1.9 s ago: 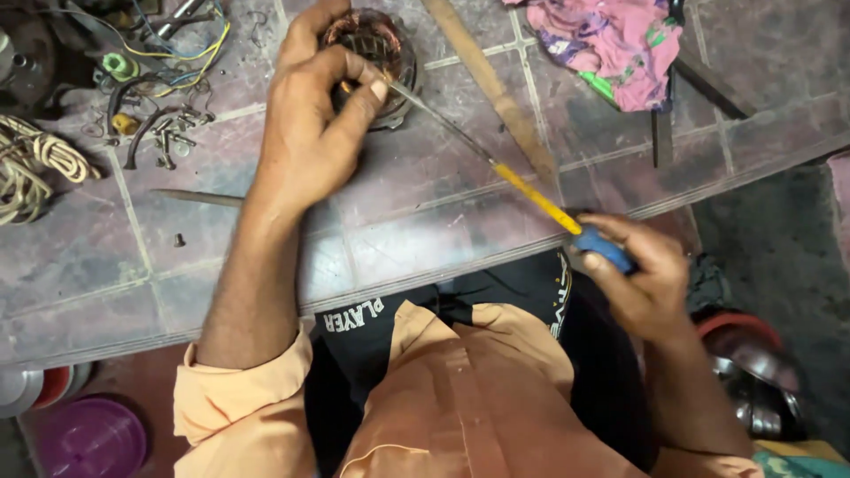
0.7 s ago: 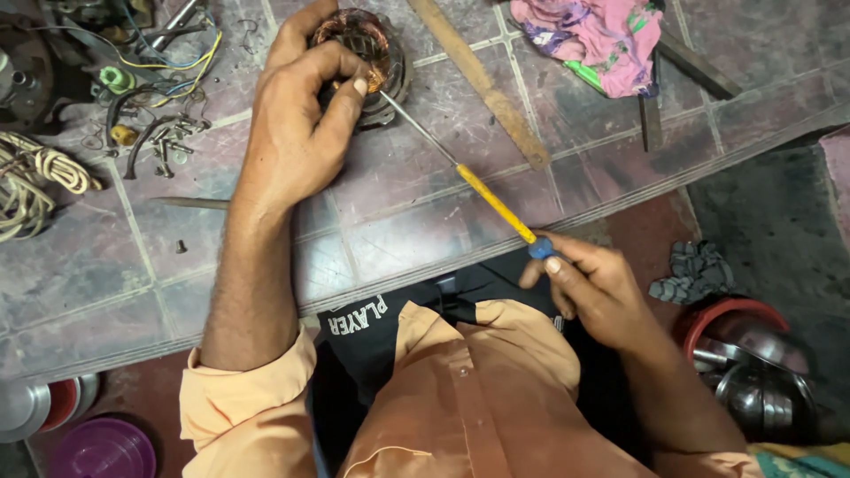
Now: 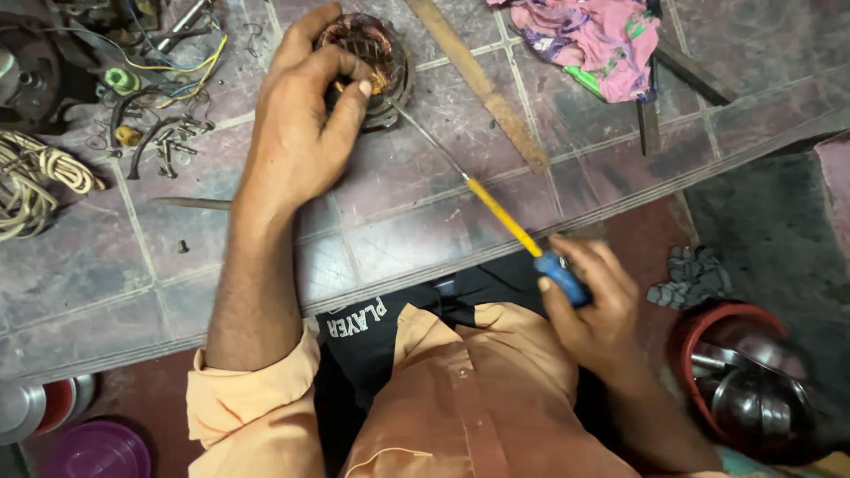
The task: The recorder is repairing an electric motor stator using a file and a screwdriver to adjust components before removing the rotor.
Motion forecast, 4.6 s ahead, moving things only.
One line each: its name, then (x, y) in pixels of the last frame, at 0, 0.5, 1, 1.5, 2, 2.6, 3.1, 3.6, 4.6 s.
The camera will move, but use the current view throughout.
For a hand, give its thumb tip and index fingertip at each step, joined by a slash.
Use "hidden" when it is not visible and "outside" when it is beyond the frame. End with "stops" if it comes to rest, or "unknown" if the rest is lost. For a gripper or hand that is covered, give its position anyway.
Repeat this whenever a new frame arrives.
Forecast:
round motor stator with copper windings: (368, 69) (367, 70) (365, 71) (357, 78) (359, 76) (361, 80) (362, 83) (348, 62) (336, 47)
screwdriver with blue handle and yellow sleeve: (485, 197) (484, 182) (481, 150) (441, 184) (455, 180) (435, 178) (440, 175) (404, 125) (287, 104)
left hand: (361, 90)/(359, 76) (360, 89)/(360, 75) (360, 90)/(361, 73) (332, 33)/(325, 18) (329, 35)/(339, 16) (324, 28)/(341, 23) (322, 37)/(337, 27) (394, 86)/outside (362, 97)/(288, 48)
right hand: (547, 273)/(559, 233) (557, 262)/(557, 231) (594, 235)/(589, 210) (488, 274)/(490, 234) (550, 270)/(514, 223) (483, 291)/(474, 287) (510, 274)/(516, 264) (450, 230)/(474, 191) (400, 305)/(396, 249)

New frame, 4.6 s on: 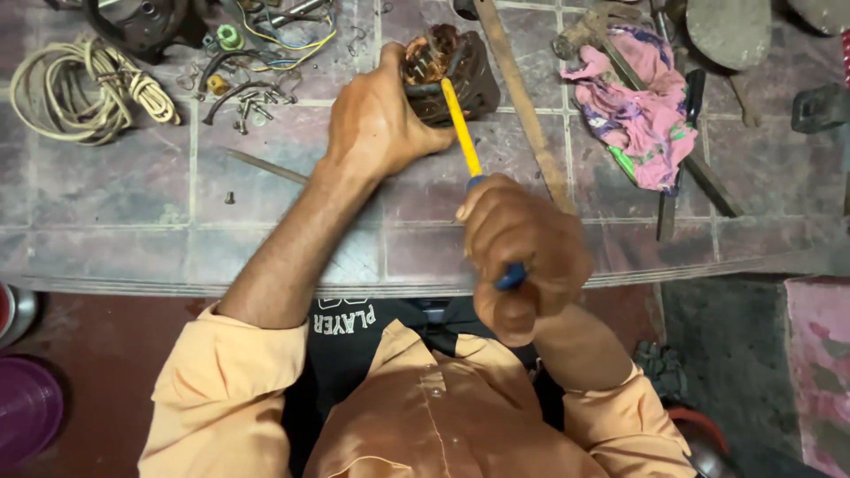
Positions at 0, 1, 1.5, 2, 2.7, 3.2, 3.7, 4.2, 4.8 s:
round motor stator with copper windings: (448, 76) (481, 96) (483, 113) (489, 199) (477, 200) (491, 228) (569, 273) (564, 267) (556, 254)
screwdriver with blue handle and yellow sleeve: (460, 122) (496, 168) (489, 181) (484, 271) (467, 267) (476, 293) (529, 326) (514, 316) (511, 299)
left hand: (455, 124)/(404, 63) (467, 148)/(445, 64) (457, 151)/(456, 66) (475, 235)/(461, 145) (463, 228)/(448, 166) (471, 265)/(455, 196) (523, 333)/(614, 205) (542, 303)/(598, 225) (533, 289)/(592, 213)
right hand: (522, 323)/(497, 272) (490, 301)/(528, 288) (500, 330)/(518, 280) (500, 387)/(493, 371) (463, 354)/(473, 322) (485, 370)/(480, 367) (541, 400)/(537, 369) (496, 363)/(516, 369) (514, 355)/(529, 344)

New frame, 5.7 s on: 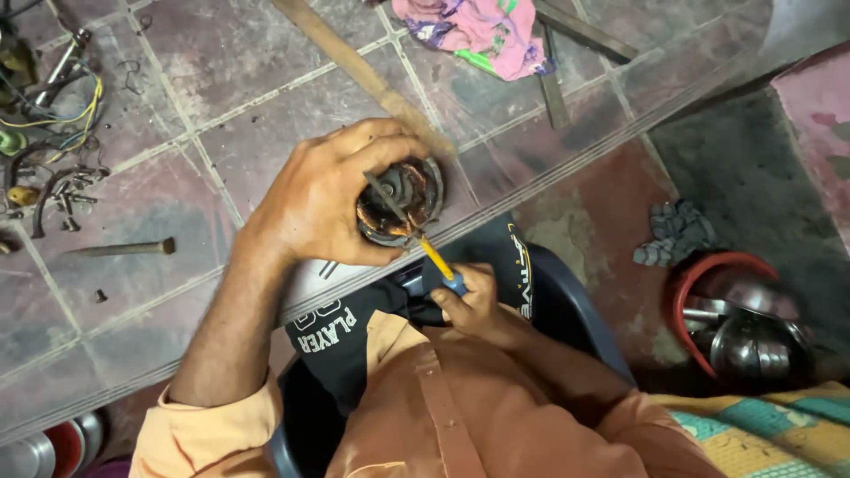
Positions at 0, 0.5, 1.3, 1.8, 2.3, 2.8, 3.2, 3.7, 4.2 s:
round motor stator with copper windings: (400, 198) (388, 182) (392, 175) (397, 185) (381, 174) (366, 154) (335, 135) stops
screwdriver with blue handle and yellow sleeve: (428, 248) (425, 221) (421, 239) (419, 245) (420, 225) (397, 208) (374, 185) (368, 199) (380, 197)
long rusty flat file: (349, 62) (349, 62) (349, 62) (349, 62) (349, 62) (349, 62) (349, 62) (349, 62) (387, 76)
left hand: (397, 245)/(419, 147) (402, 232)/(400, 128) (407, 227)/(404, 125) (409, 239)/(410, 140) (404, 228)/(390, 123) (383, 220)/(370, 83) (412, 240)/(300, 153) (401, 243)/(311, 203) (404, 262)/(415, 248)
right hand: (430, 289)/(441, 288) (474, 278)/(467, 283) (450, 320)/(454, 304) (442, 303)/(451, 286) (474, 300)/(473, 281) (447, 298)/(443, 275) (424, 279)/(421, 244) (414, 274)/(410, 256) (421, 143)/(427, 90)

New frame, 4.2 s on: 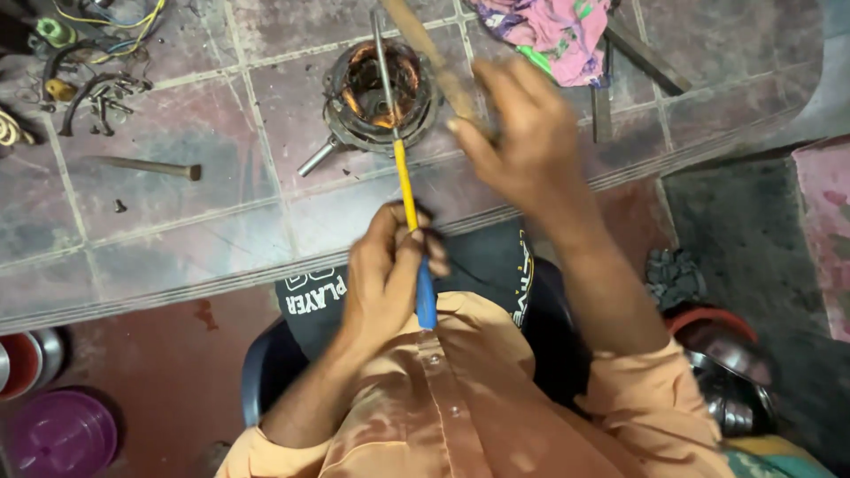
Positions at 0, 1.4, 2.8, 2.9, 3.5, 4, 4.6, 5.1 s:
round motor stator with copper windings: (380, 94) (380, 94) (380, 94) (380, 94) (380, 94) (380, 94) (390, 61) (338, 35)
screwdriver with blue handle and yellow sleeve: (402, 166) (393, 177) (402, 175) (399, 169) (389, 152) (395, 162) (388, 125) (338, 104)
long rusty flat file: (430, 56) (443, 66) (379, 67) (374, 69) (386, 89) (370, 55) (373, 35) (366, 107)
left hand: (414, 234)/(426, 224) (404, 235)/(413, 207) (411, 233)/(411, 194) (410, 228)/(410, 188) (393, 210)/(409, 178) (399, 221)/(413, 187) (394, 180)/(400, 145) (344, 152)/(358, 118)
right hand: (455, 119)/(475, 66) (496, 169)/(498, 136) (447, 207)/(435, 151) (449, 215)/(435, 158) (467, 245)/(458, 196) (437, 170)/(426, 107) (427, 161)/(418, 99) (460, 249)/(441, 197)

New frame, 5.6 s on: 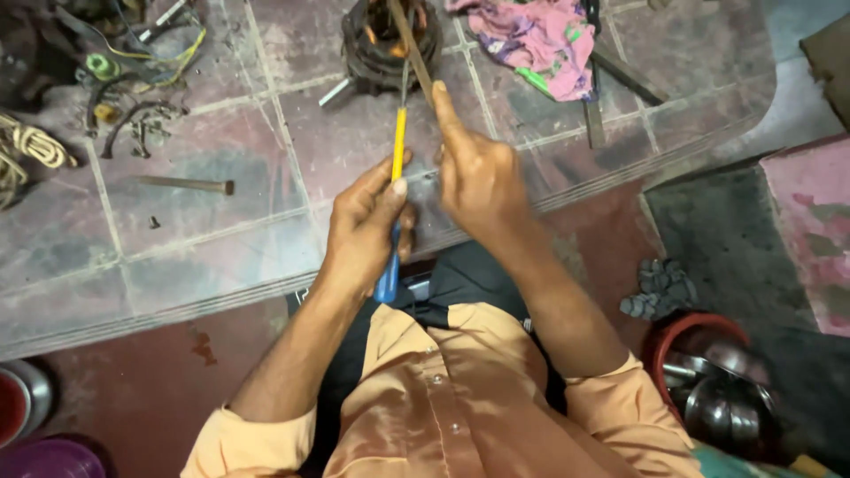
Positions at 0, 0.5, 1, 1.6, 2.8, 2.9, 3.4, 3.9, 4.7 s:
round motor stator with copper windings: (390, 44) (405, 35) (395, 32) (385, 20) (404, 56) (405, 51) (399, 39) (404, 45) (413, 56)
screwdriver with blue handle and yellow sleeve: (398, 137) (412, 134) (408, 122) (413, 124) (440, 110) (443, 100) (438, 72) (435, 97) (457, 143)
long rusty flat file: (404, 31) (424, 40) (483, 139) (497, 26) (501, 36) stops
left hand: (404, 184)/(411, 155) (420, 184)/(425, 149) (416, 171)/(421, 138) (431, 199)/(419, 144) (410, 123)/(346, 10) (404, 112)/(347, 15) (413, 109)/(348, 40) (410, 111)/(345, 9) (428, 123)/outside
right hand: (447, 146)/(440, 82) (473, 162)/(467, 94) (553, 257)/(554, 201) (492, 161)/(528, 105) (478, 216)/(477, 161) (490, 210)/(485, 146) (535, 171)/(492, 102) (486, 214)/(486, 149) (492, 247)/(488, 198)

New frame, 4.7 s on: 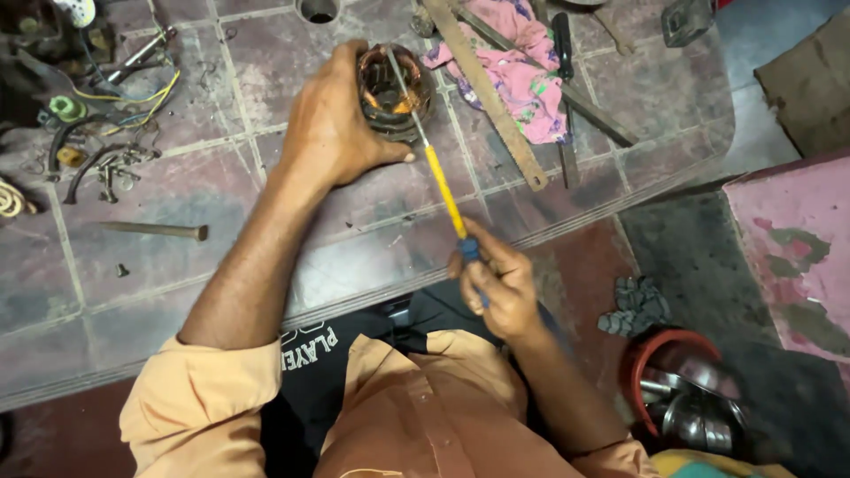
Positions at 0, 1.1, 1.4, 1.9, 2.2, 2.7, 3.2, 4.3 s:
round motor stator with copper windings: (394, 92) (386, 91) (390, 94) (405, 117) (376, 126) (384, 121) (376, 112) (384, 123)
screwdriver with blue handle and yellow sleeve: (437, 170) (434, 161) (418, 130) (480, 53) outside (419, 39) (399, 76) hidden
left hand: (409, 152)/(360, 42) (394, 144)/(357, 40) (398, 125)/(368, 49) (390, 157)/(384, 64) (356, 171)/(356, 77) (390, 177)/(378, 102) (383, 153)/(375, 116) (383, 135)/(366, 63)
right hand: (474, 267)/(468, 221) (454, 281)/(475, 239) (456, 250)/(469, 240) outside (715, 6)/(639, 6) (506, 91)/(475, 68) (435, 203)/(428, 140) (390, 77)/(372, 77)

